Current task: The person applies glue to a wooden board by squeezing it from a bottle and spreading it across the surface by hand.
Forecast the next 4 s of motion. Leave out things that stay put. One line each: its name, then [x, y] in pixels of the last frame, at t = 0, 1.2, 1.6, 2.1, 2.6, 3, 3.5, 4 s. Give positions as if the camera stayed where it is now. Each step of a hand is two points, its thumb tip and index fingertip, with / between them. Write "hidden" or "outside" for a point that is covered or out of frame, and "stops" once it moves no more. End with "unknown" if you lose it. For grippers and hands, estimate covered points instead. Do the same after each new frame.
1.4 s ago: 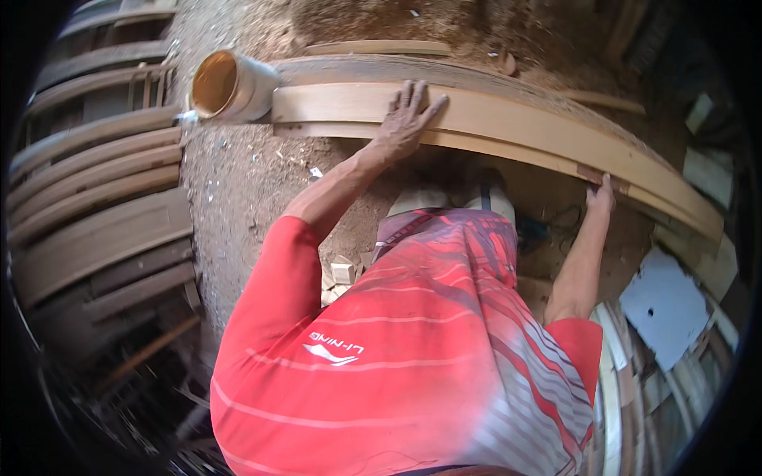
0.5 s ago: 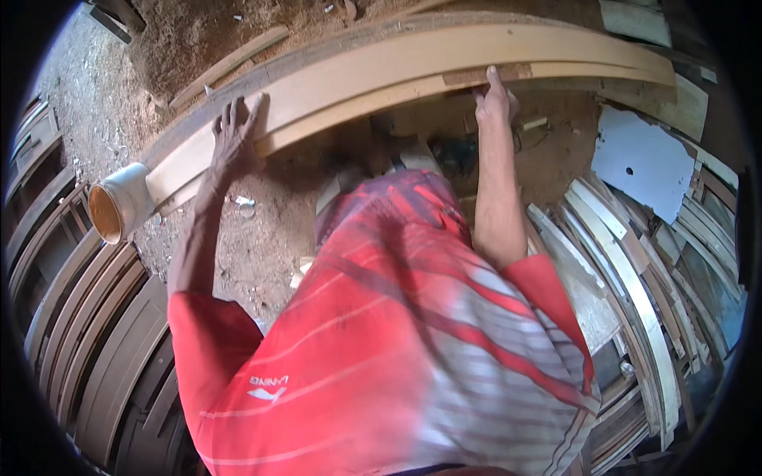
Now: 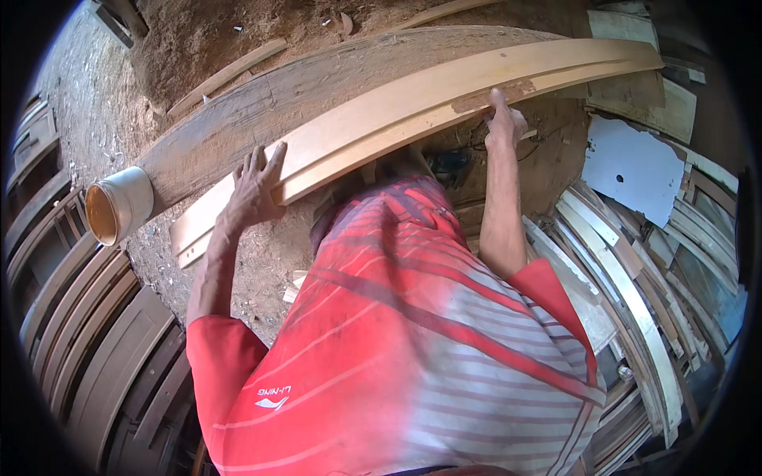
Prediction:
long wooden board: [387, 114] [376, 79] [368, 96] [379, 106] [404, 76] [402, 62] [370, 79] [329, 85]
left hand: [277, 209]/[282, 147] [263, 163]/[251, 135] [250, 173]/[242, 149] [264, 170]/[257, 143] [281, 129]/[267, 89] [294, 129]/[273, 72] [304, 132]/[270, 88] [258, 153]/[228, 146]
right hand: [497, 90]/[494, 99] [520, 50]/[504, 26] [514, 78]/[506, 57] [532, 92]/[523, 72] [527, 67]/[520, 30] [502, 61]/[503, 19] [498, 57]/[510, 21] [416, 27]/[412, 10]

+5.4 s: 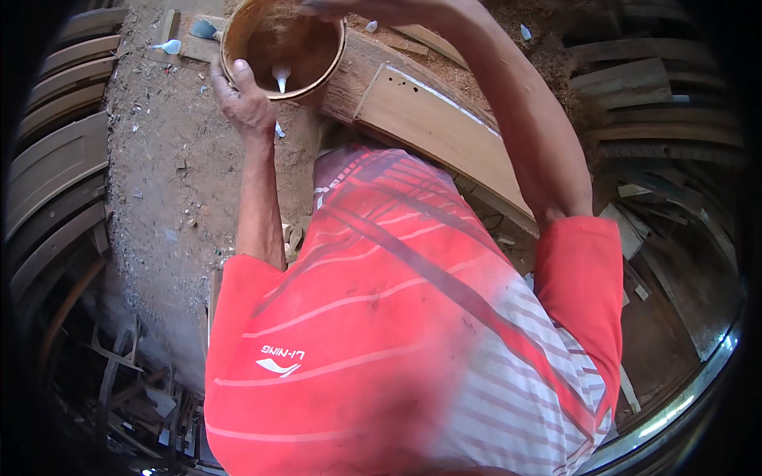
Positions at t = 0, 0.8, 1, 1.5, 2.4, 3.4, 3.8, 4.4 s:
left hand: [233, 68]/[225, 58] [405, 123]/[410, 90] [407, 124]/[410, 91] [407, 125]/[410, 91] [405, 125]/[385, 78] [405, 125]/[382, 78] [406, 126]/[383, 78] [407, 127]/[391, 81]
right hand: [318, 7]/[319, 8] [421, 92]/[426, 91] [420, 93]/[427, 92] [420, 94]/[426, 92] [414, 92]/[418, 88] [398, 84]/[399, 76] [399, 82]/[398, 75] [413, 86]/[413, 81]

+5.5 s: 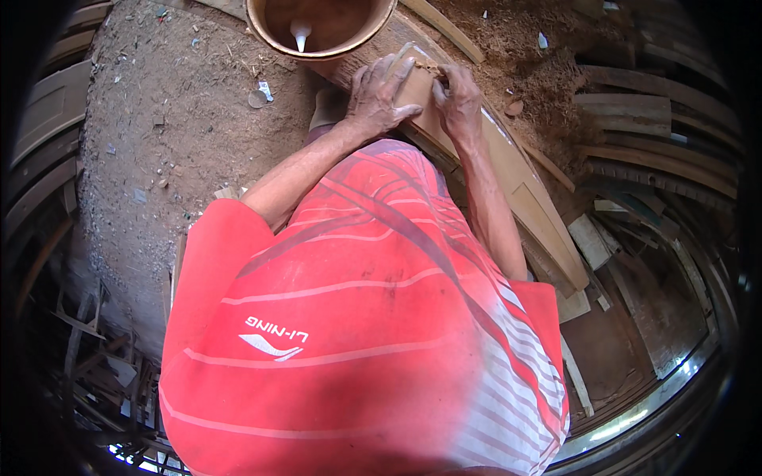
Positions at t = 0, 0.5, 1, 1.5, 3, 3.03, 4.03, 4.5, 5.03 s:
right hand: [437, 82]/[441, 68] [431, 91]/[434, 68] [430, 96]/[430, 72] [428, 93]/[425, 64] [419, 92]/[417, 67] [419, 95]/[417, 68] [406, 108]/[422, 74] [420, 91]/[434, 64] [429, 89]/[433, 65]

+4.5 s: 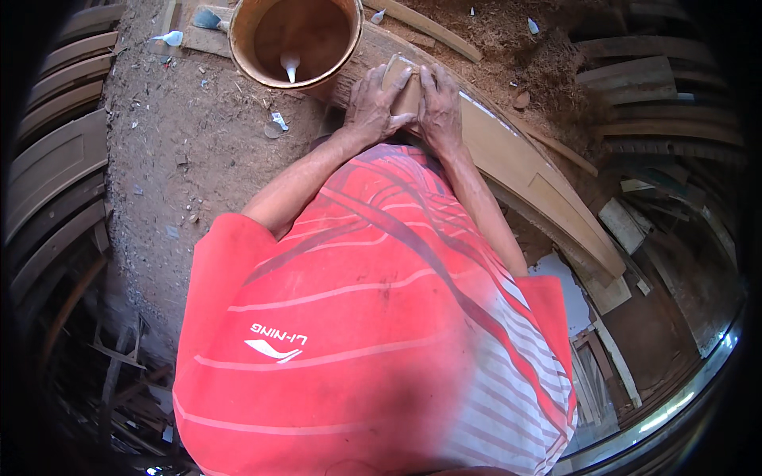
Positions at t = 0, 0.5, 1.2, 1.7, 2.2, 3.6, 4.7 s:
right hand: [416, 98]/[423, 69] [423, 95]/[423, 71] [410, 111]/[417, 79] [443, 105]/[445, 79] [431, 117]/[433, 88] [432, 116]/[433, 87] [426, 112]/[432, 84]

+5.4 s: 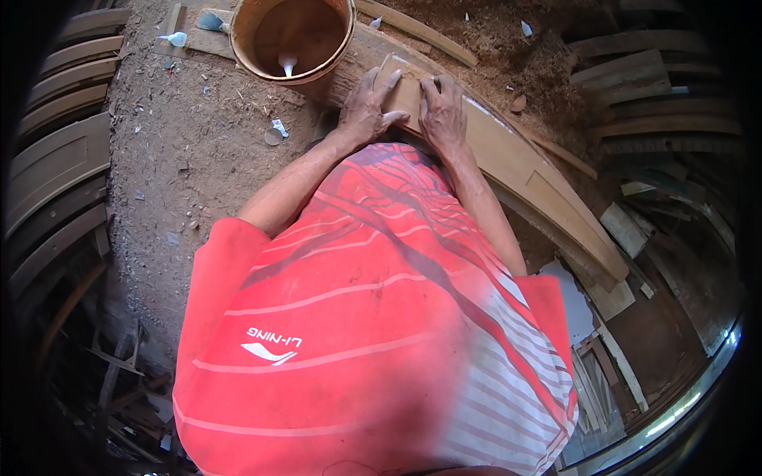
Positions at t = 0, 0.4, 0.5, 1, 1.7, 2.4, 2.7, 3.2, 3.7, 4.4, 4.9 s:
right hand: [426, 98]/[425, 85] [428, 90]/[427, 73] [427, 94]/[426, 74] [423, 101]/[420, 79] [425, 105]/[425, 80] [422, 106]/[418, 81] [421, 105]/[419, 80] [423, 99]/[420, 73] [408, 96]/[413, 69] [404, 96]/[411, 70] [398, 98]/[411, 70]

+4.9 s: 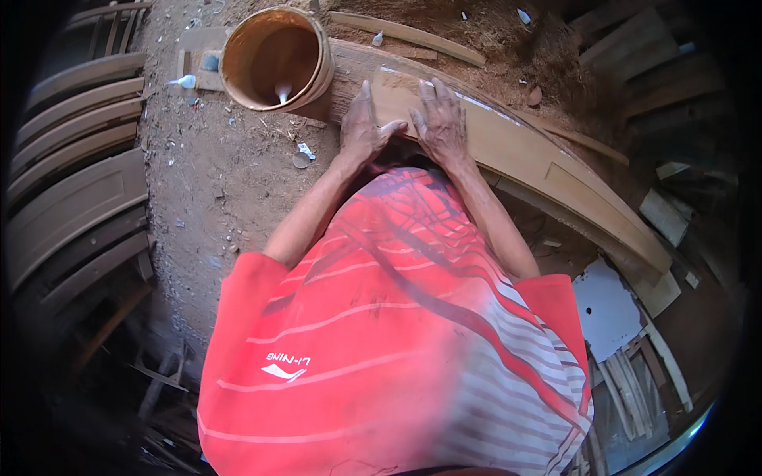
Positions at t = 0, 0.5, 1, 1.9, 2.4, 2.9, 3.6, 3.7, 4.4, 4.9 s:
small white glue bottle with nozzle: [186, 82] [186, 82] [186, 82] [186, 82] [186, 82] [183, 85] [343, 163] [379, 159] [462, 123] [459, 125]
left hand: [403, 125]/[365, 83] [392, 131]/[359, 94] [391, 128]/[363, 95] [396, 149]/[388, 110] [330, 152]/[321, 133] [197, 75]/[189, 85] [349, 172]/[346, 150] [381, 171]/[377, 141] [399, 124]/[364, 86] [405, 132]/[362, 86]
right hand: [417, 114]/[425, 84] [431, 122]/[443, 97] [433, 123]/[443, 99] [335, 66]/[323, 41] [266, 59]/[272, 52] [408, 54]/[408, 53] [352, 181]/[347, 158] [381, 173]/[376, 150] [454, 121]/[459, 112] [452, 121]/[459, 121]

